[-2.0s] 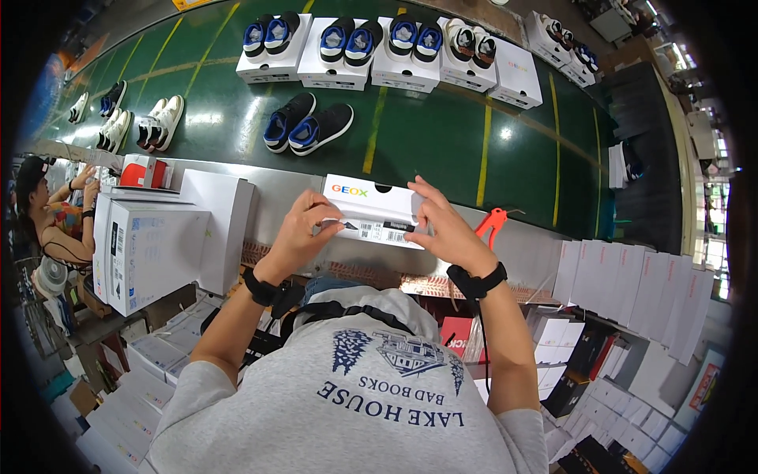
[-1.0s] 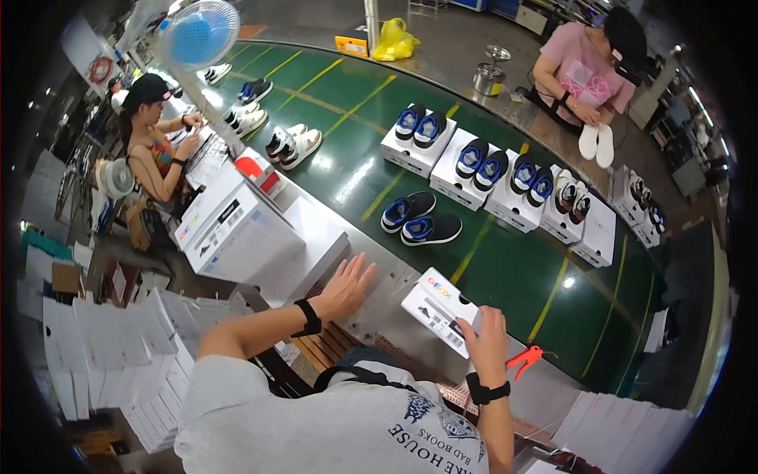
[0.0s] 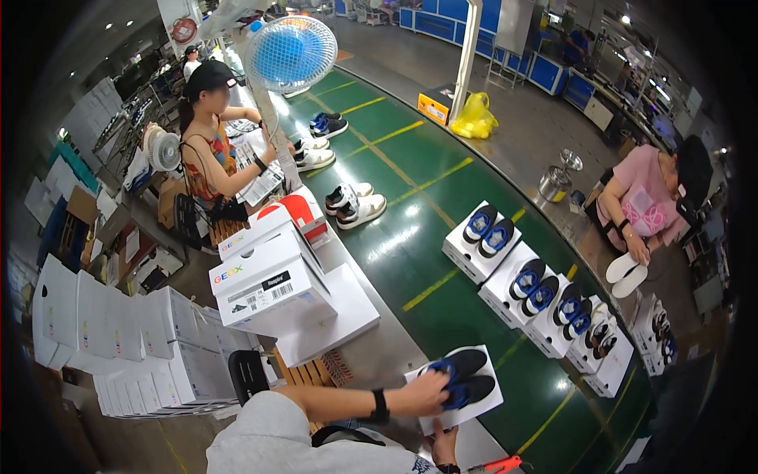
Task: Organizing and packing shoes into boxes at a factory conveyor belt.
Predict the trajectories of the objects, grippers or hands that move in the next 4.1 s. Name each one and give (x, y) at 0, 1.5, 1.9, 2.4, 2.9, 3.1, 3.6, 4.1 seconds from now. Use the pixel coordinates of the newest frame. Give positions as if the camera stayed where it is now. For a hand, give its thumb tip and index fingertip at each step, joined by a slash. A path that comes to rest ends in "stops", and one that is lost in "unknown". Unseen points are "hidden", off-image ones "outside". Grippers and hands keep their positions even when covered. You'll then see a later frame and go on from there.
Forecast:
white GEOX shoebox: (456, 393) (425, 211) (429, 216) (439, 226) stops
pair of black and blue shoes: (462, 378) (419, 193) (429, 200) (444, 205) stops
small white shoebox lid: hidden hidden hidden hidden hidden hidden (437, 428) (432, 412)
left hand: (440, 410)/(442, 397) (378, 213)/(374, 209) (393, 214)/(395, 216) (404, 281)/(403, 280) (447, 352)/(451, 343) (477, 420)/(488, 409) (417, 414)/(430, 386) (421, 396)/(409, 380)
right hand: (435, 420)/(449, 413) (431, 400)/(439, 389) outside unknown

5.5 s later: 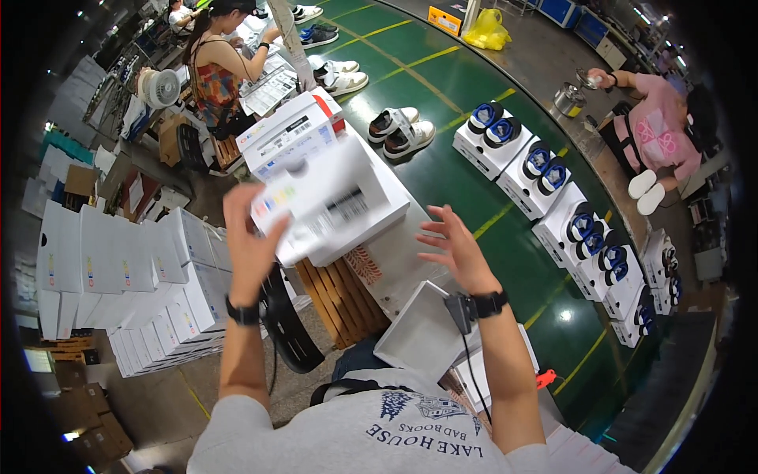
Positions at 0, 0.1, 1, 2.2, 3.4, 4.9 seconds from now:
large white labeled shoebox base: (322, 207) (343, 238) (349, 198) (344, 155) stops
large white GEOX shoebox lid: (296, 190) (327, 213) (352, 188) (374, 238) (365, 216) (365, 216)
tissue-wrapped shoes: hidden hidden hidden (339, 178) (340, 169) (395, 293)
left hand: (288, 221)/(258, 186) (310, 264)/(268, 221) (318, 189)/(319, 178) (381, 295)/(379, 283) (339, 167)/(323, 169) (392, 293)/(386, 279)
right hand: (448, 209)/(429, 213) (439, 189)/(407, 203) (360, 229)/(354, 231) (445, 228)/(424, 228) (346, 159)/(353, 172) (414, 310)/(431, 307)

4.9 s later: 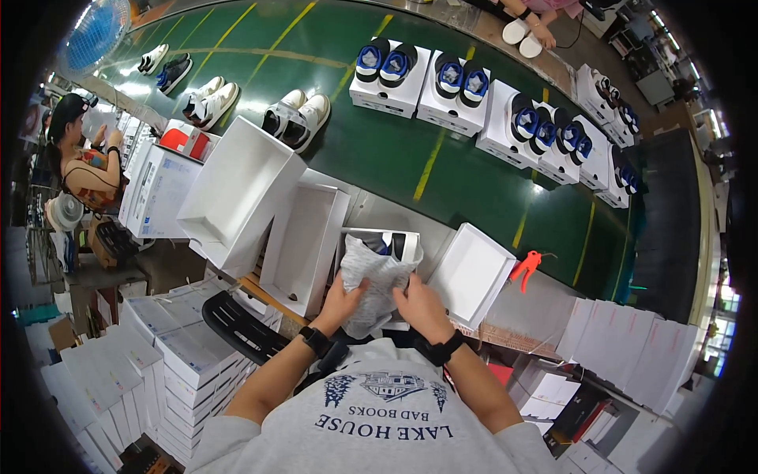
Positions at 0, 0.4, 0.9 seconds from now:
left hand: (368, 285)/(356, 271) (363, 288)/(339, 259) (342, 312)/(333, 275)
right hand: (399, 292)/(413, 278) (385, 260)/(386, 243) (377, 263)/(378, 234)

